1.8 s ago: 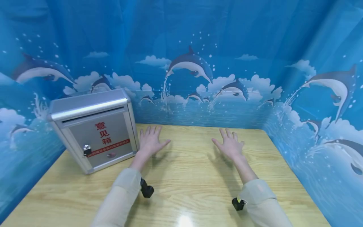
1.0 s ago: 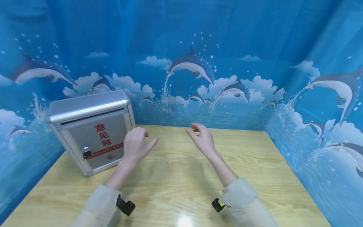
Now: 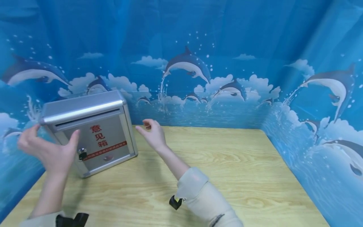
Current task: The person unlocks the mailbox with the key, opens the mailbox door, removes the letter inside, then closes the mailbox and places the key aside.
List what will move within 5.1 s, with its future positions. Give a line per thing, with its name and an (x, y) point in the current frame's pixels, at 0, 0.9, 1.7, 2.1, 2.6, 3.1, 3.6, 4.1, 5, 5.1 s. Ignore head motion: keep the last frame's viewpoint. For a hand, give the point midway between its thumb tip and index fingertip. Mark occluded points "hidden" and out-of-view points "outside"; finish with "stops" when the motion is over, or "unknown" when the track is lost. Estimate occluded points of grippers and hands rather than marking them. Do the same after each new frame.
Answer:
silver mailbox with red lettering: (92, 134) (92, 135) (91, 134) (91, 134) (95, 133) (105, 127) (125, 120) (148, 115) (181, 118) (184, 119)
black-headed keys: (83, 155) (83, 155) (83, 155) (83, 155) (85, 154) (95, 149) (113, 140) (133, 132) (165, 133) (167, 134)
left hand: (58, 127) (67, 135) (69, 137) (70, 137) (73, 134) (83, 128) (105, 119) (127, 111) (160, 112) (163, 113)
right hand: (139, 124) (125, 125) (123, 126) (123, 128) (126, 128) (137, 123) (155, 117) (174, 113) (204, 118) (206, 119)

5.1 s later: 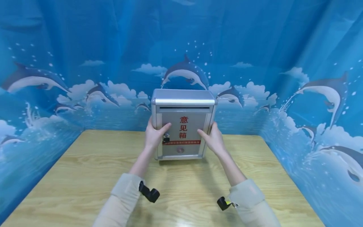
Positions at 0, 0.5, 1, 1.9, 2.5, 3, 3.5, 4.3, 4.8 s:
silver mailbox with red lettering: (183, 125) (190, 128) (194, 131) stops
black-headed keys: (166, 139) (173, 142) (178, 145) stops
left hand: (162, 118) (170, 121) (174, 124) (172, 125) (162, 112) (177, 109) (183, 111) stops
right hand: (204, 124) (211, 129) (214, 133) (214, 134) (215, 145) (204, 156) (192, 157) (177, 147) (177, 147)

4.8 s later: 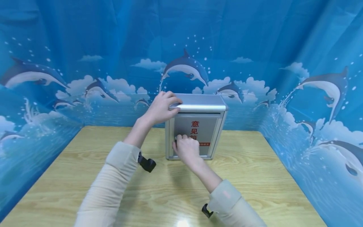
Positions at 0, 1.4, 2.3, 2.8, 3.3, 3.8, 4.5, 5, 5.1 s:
black-headed keys: (176, 143) (178, 141) (178, 143) (180, 148) (186, 155) (191, 160) (207, 169) (218, 172) (221, 173)
left hand: (181, 106) (181, 106) (180, 105) (179, 105) (179, 106) (179, 106) (178, 107) (185, 110) (192, 117)
right hand: (177, 143) (176, 141) (177, 143) (178, 149) (183, 156) (189, 161) (206, 168) (216, 171) (219, 171)

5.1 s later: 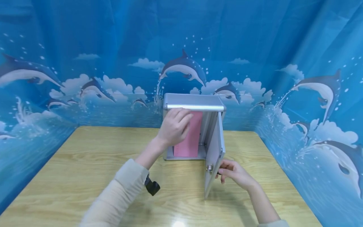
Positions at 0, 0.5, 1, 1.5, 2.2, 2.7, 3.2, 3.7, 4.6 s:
pink envelope: (190, 136) (190, 136) (190, 136) (189, 133) (191, 134) (193, 135) (194, 136) (190, 136) (185, 145)
left hand: (190, 118) (194, 133) (186, 129) (180, 129) (181, 132) (185, 132) (187, 132) (183, 132) (184, 141)
right hand: (217, 171) (226, 170) unknown

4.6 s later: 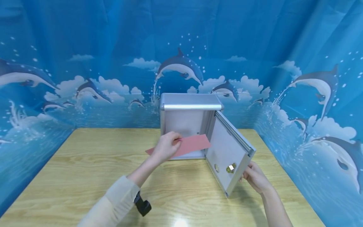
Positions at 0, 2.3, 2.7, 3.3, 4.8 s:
pink envelope: (181, 146) (181, 165) (182, 168) (181, 173) (180, 175)
left hand: (182, 141) (187, 166) (186, 174) (186, 186) (169, 128)

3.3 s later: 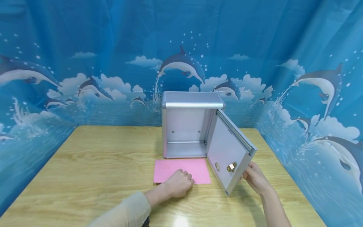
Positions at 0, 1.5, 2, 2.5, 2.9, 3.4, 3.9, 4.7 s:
black-headed keys: hidden hidden hidden hidden hidden hidden (210, 169) (193, 162)
left hand: (187, 185) (171, 126) (174, 107) stops

